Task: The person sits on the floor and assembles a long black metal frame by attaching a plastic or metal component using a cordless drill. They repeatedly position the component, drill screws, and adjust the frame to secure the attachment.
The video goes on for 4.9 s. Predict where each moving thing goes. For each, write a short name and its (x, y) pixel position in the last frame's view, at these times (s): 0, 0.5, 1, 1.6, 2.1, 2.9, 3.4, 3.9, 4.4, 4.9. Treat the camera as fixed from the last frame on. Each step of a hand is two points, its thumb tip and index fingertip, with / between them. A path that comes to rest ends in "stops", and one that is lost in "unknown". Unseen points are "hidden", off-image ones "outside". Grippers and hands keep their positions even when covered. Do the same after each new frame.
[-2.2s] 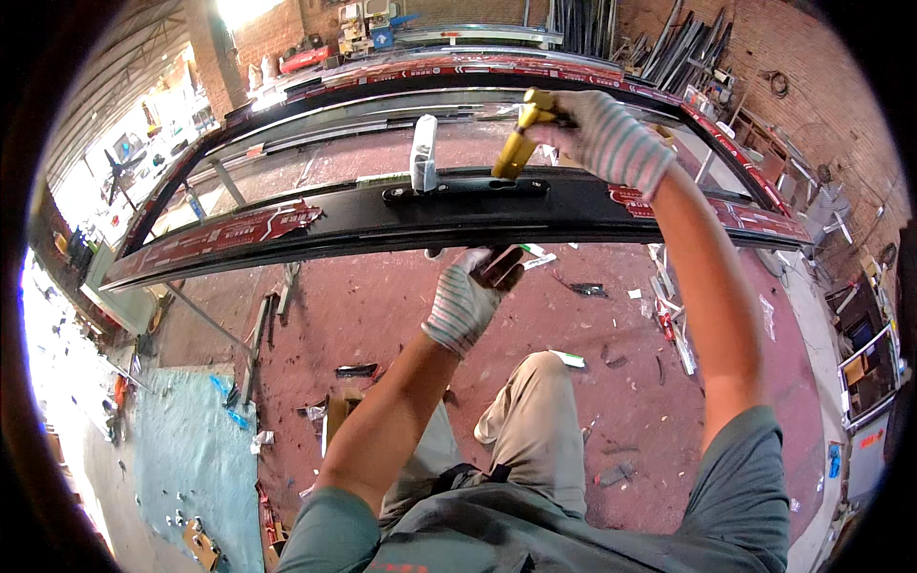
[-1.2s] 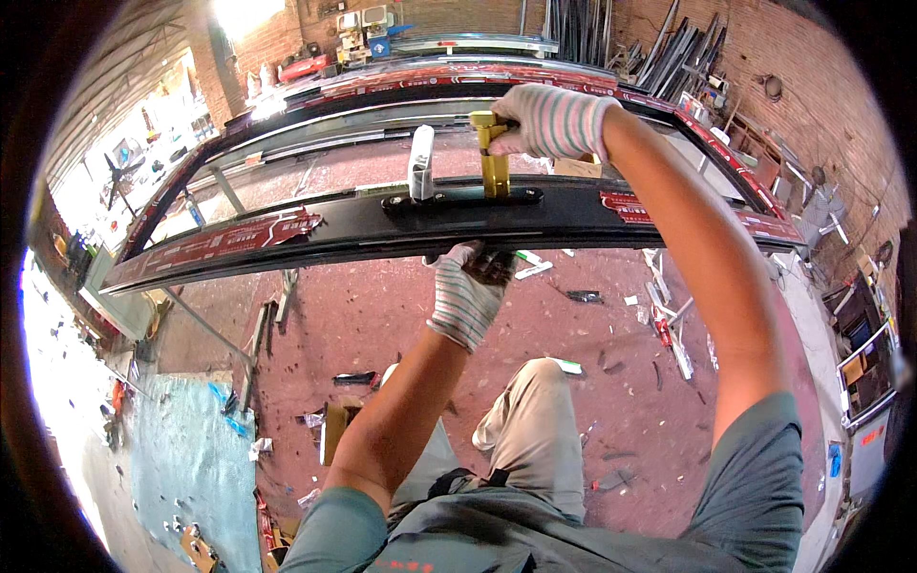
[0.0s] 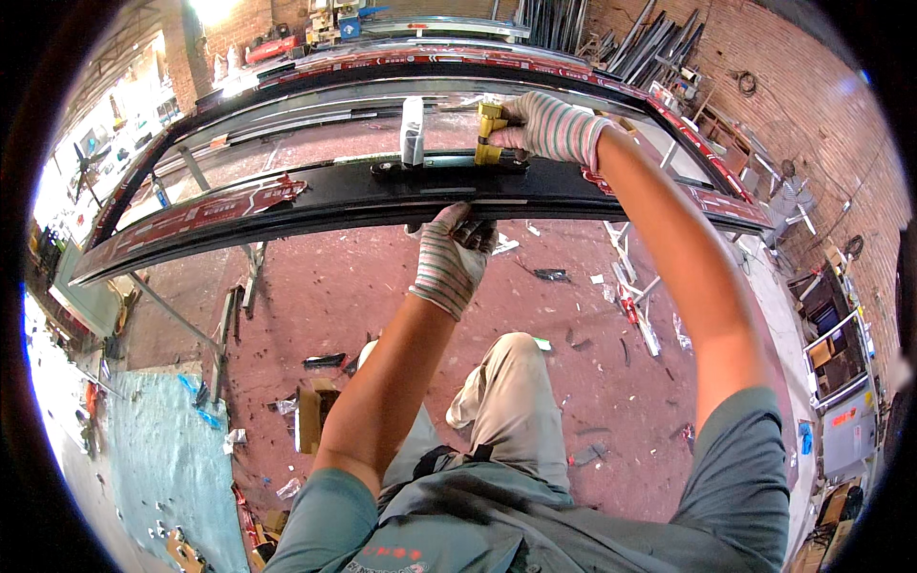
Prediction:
brass lock cylinder: (489, 135) (483, 141) (482, 145) (483, 152) (480, 153) (470, 155) (481, 154) hidden hidden hidden
left hand: (459, 207)/(463, 202) (456, 203)/(461, 200) (455, 204)/(461, 199) (461, 204)/(462, 198) (461, 205)/(464, 199) (502, 221)/(487, 203) (505, 217)/(496, 200) (525, 225)/(521, 196) (531, 213)/(532, 194) (534, 204)/(540, 193)
right hand: (490, 143)/(487, 130) (487, 157)/(489, 138) (486, 164)/(488, 140) (483, 147)/(477, 137) (485, 150)/(485, 142) (486, 153)/(489, 145) (510, 141)/(509, 128) (537, 123)/(532, 98) (563, 88)/(550, 101) (552, 99)/(548, 101)

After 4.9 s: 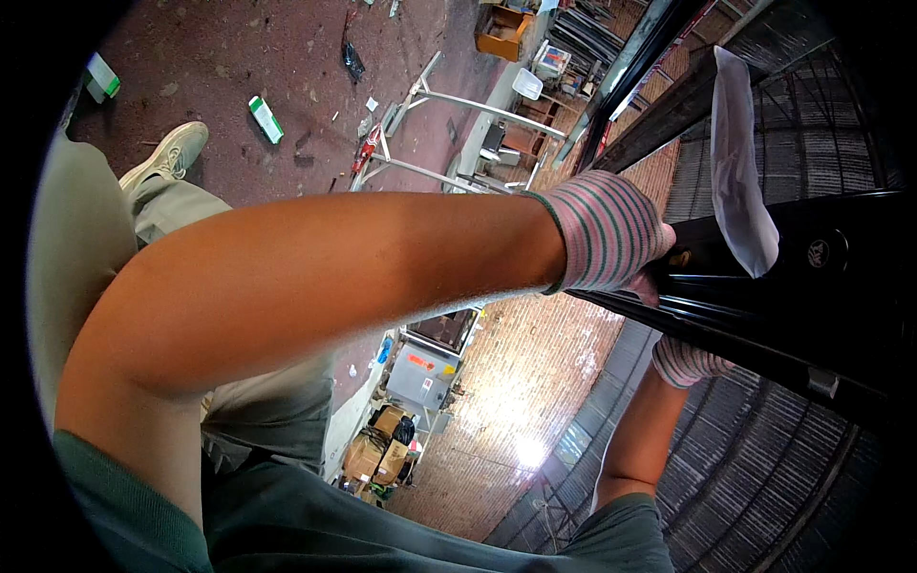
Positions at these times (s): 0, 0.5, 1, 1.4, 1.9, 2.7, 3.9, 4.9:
left hand: (651, 285)/(648, 253) (644, 295)/(637, 253) (648, 301)/(639, 259) (644, 310)/(648, 273) (648, 284)/(659, 218) (659, 290)/(657, 248) (260, 288)/(253, 280) unknown
right hand: (748, 346)/(740, 287) (754, 353)/(749, 299) (748, 353)/(755, 293) (737, 349)/(752, 297) (761, 298)/(766, 254) (814, 254)/(794, 223) (340, 336)/(385, 294) (285, 341)/(300, 322)

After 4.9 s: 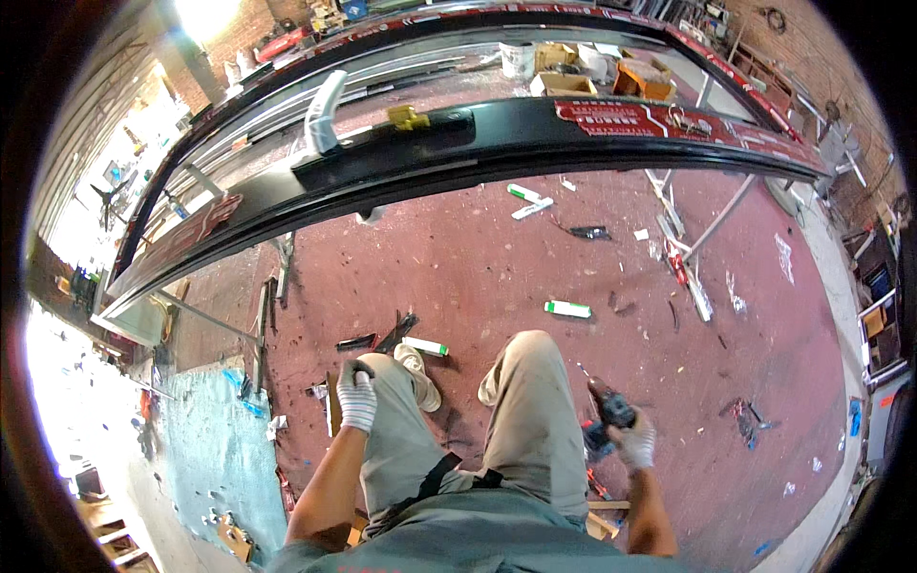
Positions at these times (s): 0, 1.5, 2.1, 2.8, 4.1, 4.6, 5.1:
cordless drill: (608, 420) (608, 317) (580, 1) outside (816, 52) (697, 355) (493, 430)
left hand: (360, 371)/(366, 373) (444, 207)/(453, 209) (465, 185)/(465, 171) (474, 188)/(473, 169) (463, 211)/(465, 209) (459, 371)/(486, 362) (361, 363)/(374, 345)
right hand: (610, 432)/(626, 414) (541, 353)/(561, 267) (507, 27)/(518, 12) (511, 18)/(517, 13) (784, 1)/(783, 4) (662, 392)/(666, 345) (465, 460)/(473, 417)

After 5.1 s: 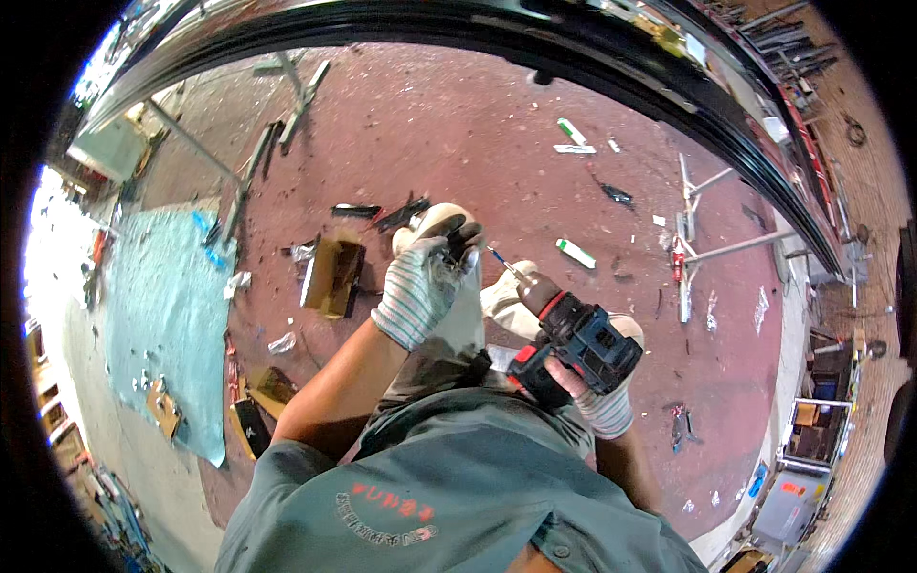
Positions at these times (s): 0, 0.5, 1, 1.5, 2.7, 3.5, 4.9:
cordless drill: (570, 348) (532, 370) (499, 326) (540, 303) stops
white-wrapped door handle with black plate: (542, 77) (542, 77) (542, 77) (542, 77) (546, 75) (560, 68) (579, 58)
left hand: (441, 233)/(461, 217) (393, 241)/(403, 233) (495, 174)/(511, 174) (630, 113)/(623, 100) (663, 117)/(643, 88) (673, 120)/(665, 93) (679, 122)/(681, 103)
right hand: (543, 373)/(562, 329) (503, 373)/(516, 323) (483, 336)/(470, 280) (523, 336)/(515, 294) (699, 22)/(688, 9) (739, 22)/(714, 3) (746, 74)/(736, 47)

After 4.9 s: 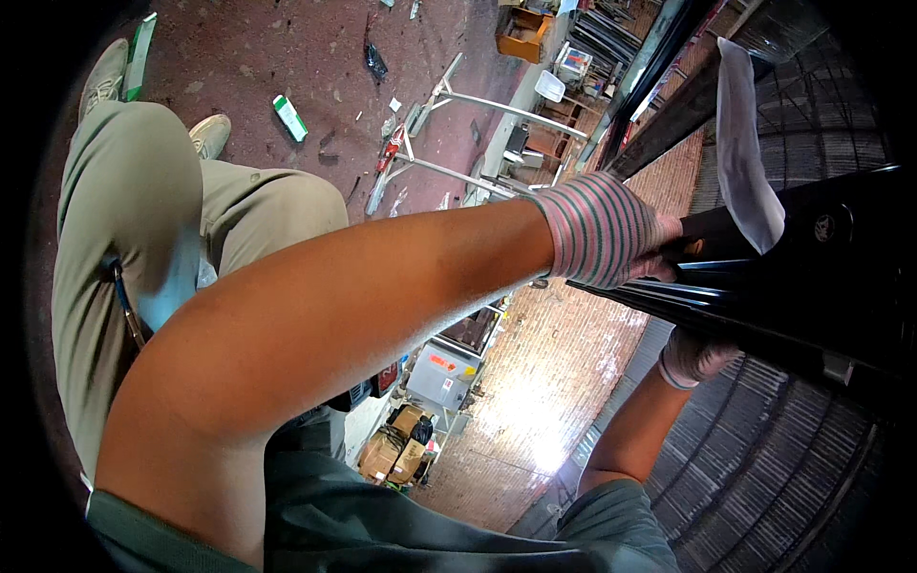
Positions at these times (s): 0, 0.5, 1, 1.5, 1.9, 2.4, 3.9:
white-wrapped door handle with black plate: (757, 212) (755, 214) (755, 217) (756, 214) (755, 212) (750, 210) (730, 192)
left hand: (665, 277)/(675, 245) (665, 276)/(663, 252) (666, 279)/(687, 238) (667, 271)/(694, 225) (665, 271)/(699, 224) (671, 277)/(701, 224) (628, 234)/(656, 207)
right hand: (736, 338)/(746, 286) (757, 333)/(760, 291) (765, 329)/(765, 290) (759, 321)/(763, 286) (773, 336)/(776, 287) (774, 335)/(772, 282) (771, 312)/(780, 258)

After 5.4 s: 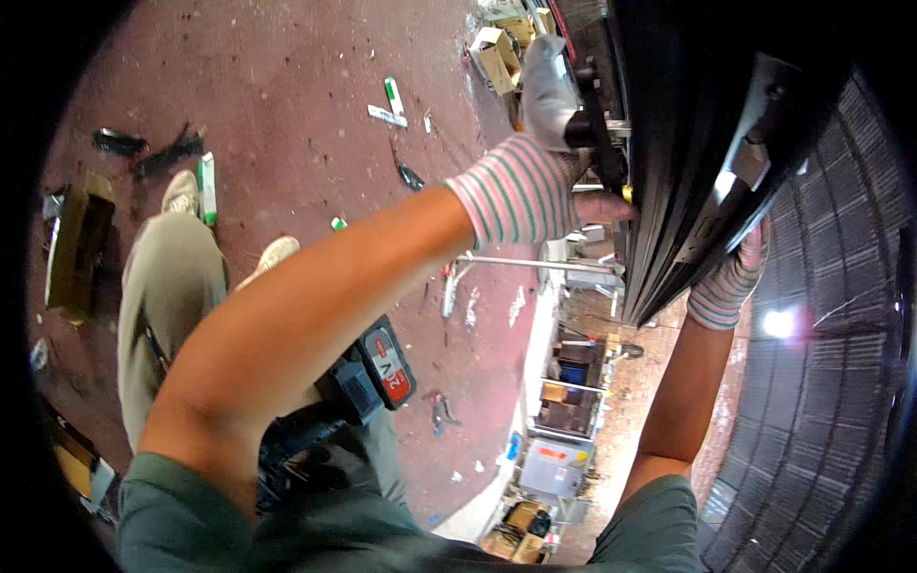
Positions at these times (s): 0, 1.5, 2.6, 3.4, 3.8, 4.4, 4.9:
brass lock cylinder: hidden (714, 183) (724, 196) (713, 187) (716, 193) (730, 208) (730, 208)
cordless drill: (327, 413) (327, 413) (327, 413) (327, 413) (327, 413) (327, 413) (315, 393)
white-wrapped door handle with black plate: (559, 117) (507, 119) (502, 105) (574, 143) (586, 148) (552, 129) (561, 124)
left hand: (626, 222)/(613, 172) (588, 208)/(581, 188) (554, 158)/(540, 157) (607, 193)/(590, 174) (637, 192)/(603, 172) (617, 176)/(570, 159) (625, 190)/(578, 167)
right hand: (753, 216)/(742, 177) (713, 193)/(710, 174) (723, 228)/(738, 203) (698, 217)/(723, 176) (699, 222)/(724, 188) (581, 352)/(623, 343) (291, 413)/(267, 375)

